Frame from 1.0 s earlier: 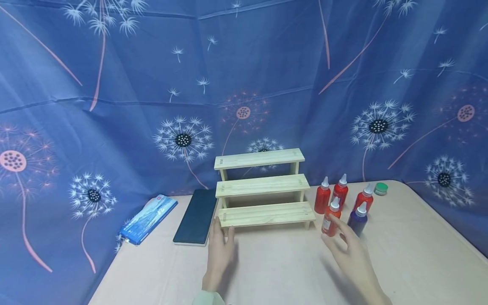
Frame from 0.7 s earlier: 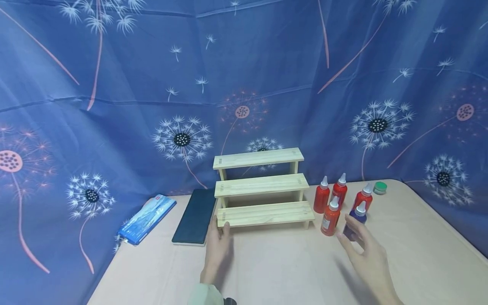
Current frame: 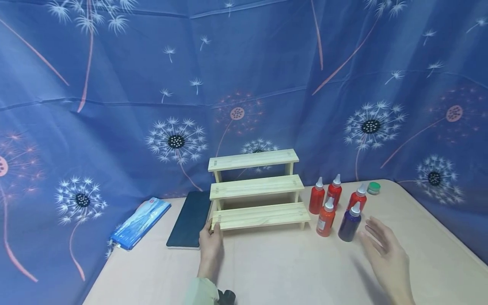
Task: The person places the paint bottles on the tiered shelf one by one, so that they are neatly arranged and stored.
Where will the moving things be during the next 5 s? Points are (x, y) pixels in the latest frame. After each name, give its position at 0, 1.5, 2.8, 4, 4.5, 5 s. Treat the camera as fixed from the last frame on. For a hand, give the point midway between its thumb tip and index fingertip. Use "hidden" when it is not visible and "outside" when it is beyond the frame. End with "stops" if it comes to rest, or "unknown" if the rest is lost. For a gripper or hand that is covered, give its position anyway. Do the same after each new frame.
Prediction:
purple paint bottle: (350, 224) (350, 223) (343, 224) (298, 194) (288, 180) (284, 171)
right hand: (373, 225) (357, 219) (349, 219) (303, 189) (293, 174) (288, 168)

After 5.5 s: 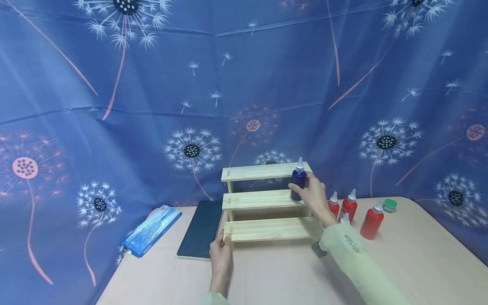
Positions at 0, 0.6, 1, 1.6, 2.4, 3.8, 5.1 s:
orange paint bottle: (344, 224) (344, 224) (344, 224) (344, 224) (345, 236) (321, 221) (282, 192)
right hand: (303, 178) (327, 194) (342, 219) (364, 230) (350, 231) (321, 216) (283, 187)

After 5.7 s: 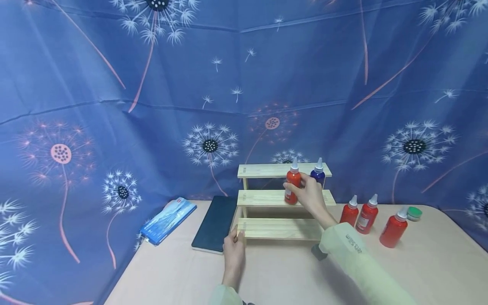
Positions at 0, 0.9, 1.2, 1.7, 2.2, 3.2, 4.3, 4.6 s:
red paint bottle: (393, 229) (393, 229) (393, 229) (393, 229) (393, 229) (393, 229) (393, 231) (384, 233)
right hand: (293, 180) (293, 180) (300, 186) (340, 217) (384, 227) (419, 230) (402, 227) (391, 227)

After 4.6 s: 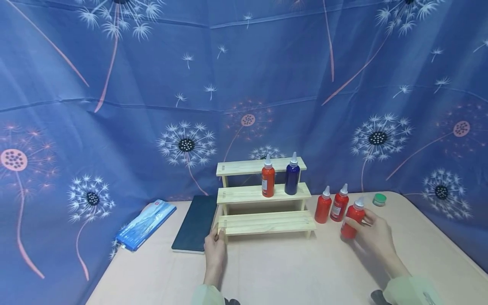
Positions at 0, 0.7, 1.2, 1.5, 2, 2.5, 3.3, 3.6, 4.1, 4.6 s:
red paint bottle: (353, 220) (317, 214) (290, 207) (276, 201) (262, 192) (252, 185) (243, 181) stops
right hand: (360, 214) (320, 208) (291, 202) (279, 195) (264, 187) (253, 181) (242, 177) (242, 178) (243, 177) (258, 190)

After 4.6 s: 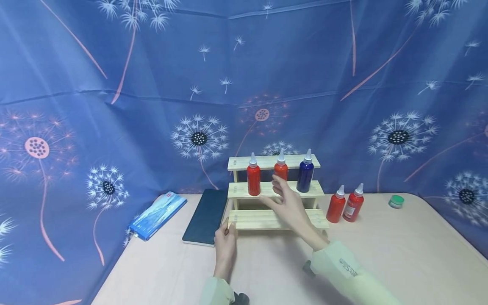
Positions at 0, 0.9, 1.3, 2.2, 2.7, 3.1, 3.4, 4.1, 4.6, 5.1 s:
red paint bottle: (353, 205) (353, 205) (353, 205) (356, 205) (360, 212) (352, 214) (339, 211) (310, 204) stops
right hand: (271, 187) (368, 208) (371, 203) (361, 201) (366, 208) (357, 209) (343, 205) (312, 199) stops

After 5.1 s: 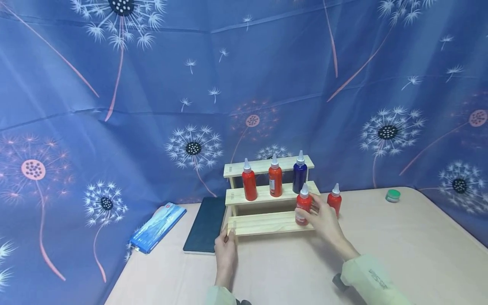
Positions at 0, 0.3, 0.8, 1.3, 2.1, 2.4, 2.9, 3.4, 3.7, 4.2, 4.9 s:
red paint bottle: (334, 201) (334, 201) (334, 201) (334, 201) (332, 207) (335, 212) (334, 223) (314, 230) (301, 228) (275, 220) (261, 211)
right hand: (308, 202) (326, 203) (350, 206) (346, 201) (338, 203) (342, 207) (340, 217) (320, 224) (305, 223) (279, 216) (266, 206)

